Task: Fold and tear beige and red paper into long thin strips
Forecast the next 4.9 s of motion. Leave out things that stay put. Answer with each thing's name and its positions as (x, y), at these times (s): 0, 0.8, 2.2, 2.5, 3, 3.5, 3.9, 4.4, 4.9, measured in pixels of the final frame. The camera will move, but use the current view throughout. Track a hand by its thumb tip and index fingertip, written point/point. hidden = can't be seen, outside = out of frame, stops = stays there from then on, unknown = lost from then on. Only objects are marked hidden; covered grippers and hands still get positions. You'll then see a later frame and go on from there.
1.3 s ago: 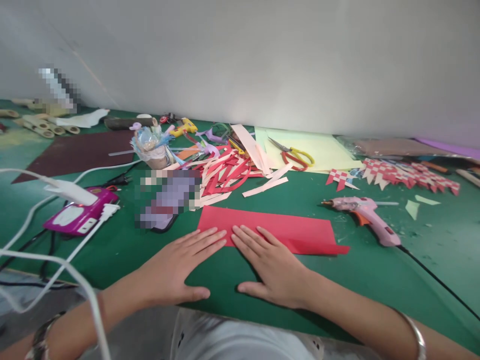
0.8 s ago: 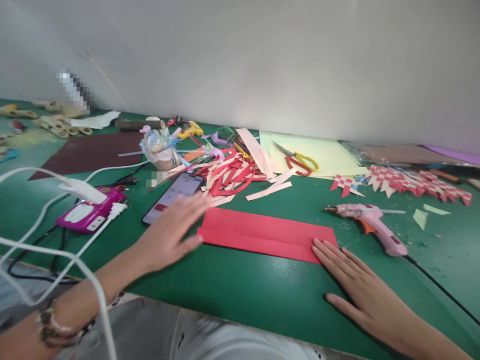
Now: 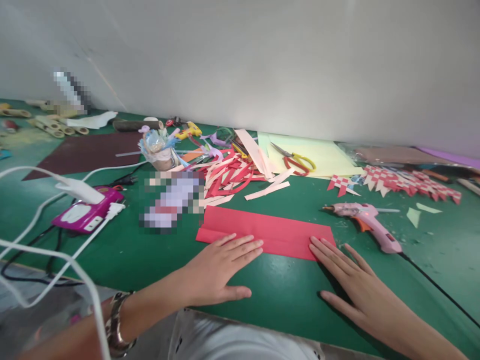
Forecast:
left hand: (253, 300)/(265, 250) (244, 241)/(236, 245) (188, 288)/(211, 252) (186, 278)/(204, 257) (206, 294)/(220, 254) (202, 286)/(222, 254) (202, 279)/(222, 253) (255, 258)/(257, 233) (270, 263)/(263, 246)
right hand: (321, 290)/(312, 249) (267, 241)/(269, 243) (265, 241)/(268, 245) (266, 241)/(269, 245) (231, 250)/(234, 242) (291, 251)/(296, 243) (336, 250)/(345, 245) (309, 253)/(302, 237) (291, 254)/(283, 245)

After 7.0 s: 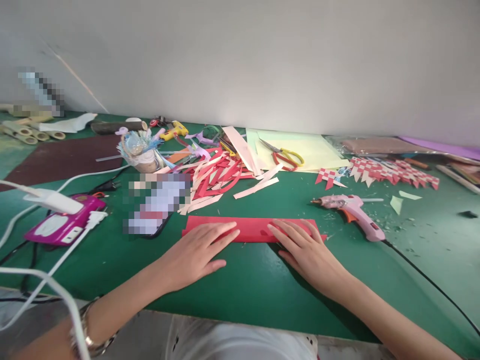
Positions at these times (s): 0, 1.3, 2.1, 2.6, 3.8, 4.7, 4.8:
red paper sheet: (253, 230) (253, 229) (247, 233) (248, 228) (237, 230) (256, 236) (256, 241)
left hand: (227, 259)/(239, 232) (179, 257)/(192, 239) (225, 263)/(239, 240) (219, 240)/(230, 240) (231, 268)/(239, 241) (236, 250)/(229, 252) (240, 245)/(227, 258)
right hand: (280, 250)/(268, 229) (313, 259)/(302, 234) (302, 253)/(293, 238) (303, 239)/(297, 244) (266, 229)/(260, 234) (254, 237)/(257, 250) (254, 239)/(258, 253)

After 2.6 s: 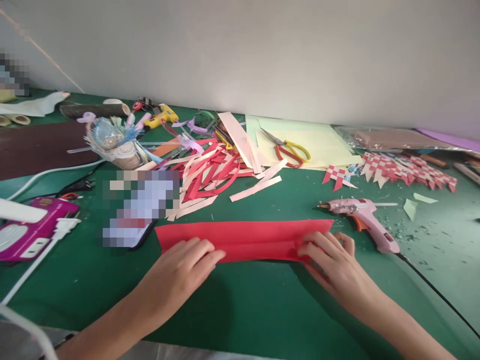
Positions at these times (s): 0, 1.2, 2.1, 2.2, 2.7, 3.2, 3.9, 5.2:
red paper sheet: (246, 241) (233, 247) (255, 263) (256, 272) (230, 278) (279, 307) (263, 288) (204, 286)
left hand: (210, 261)/(225, 256) (225, 298)/(235, 261) (231, 279)/(222, 280) (236, 280)/(219, 291) (184, 282)/(160, 311) (142, 203)/(157, 185) (245, 274)/(233, 287) (190, 284)/(156, 324)
right hand: (309, 256)/(301, 259) (268, 248)/(260, 252) (253, 268)/(257, 280) (253, 274)/(259, 287) (352, 234)/(350, 255) (293, 302)/(302, 319) (263, 278)/(277, 297) (396, 237)/(403, 252)

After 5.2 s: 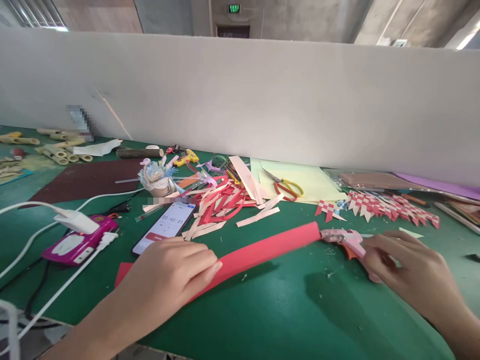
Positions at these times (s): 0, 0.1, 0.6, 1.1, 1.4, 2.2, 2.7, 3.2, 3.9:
red paper sheet: (227, 265) (230, 264) (273, 259) (275, 277) (277, 271) (265, 270) (263, 271) (261, 272) (256, 273)
left hand: (219, 261)/(198, 285) (229, 265)/(210, 291) (277, 313)/(277, 290) (267, 191)/(256, 196) (269, 181)/(252, 189) (272, 181)/(276, 186) (276, 179)/(267, 194) (277, 181)/(265, 197) (275, 178)/(259, 192)
right hand: (360, 250)/(366, 262) (356, 250)/(351, 256) (290, 224)/(283, 228) (263, 220)/(260, 234) (278, 204)/(286, 201) (287, 182)/(295, 197) (278, 182)/(282, 196) (278, 185)/(281, 197) (272, 184)/(278, 200)

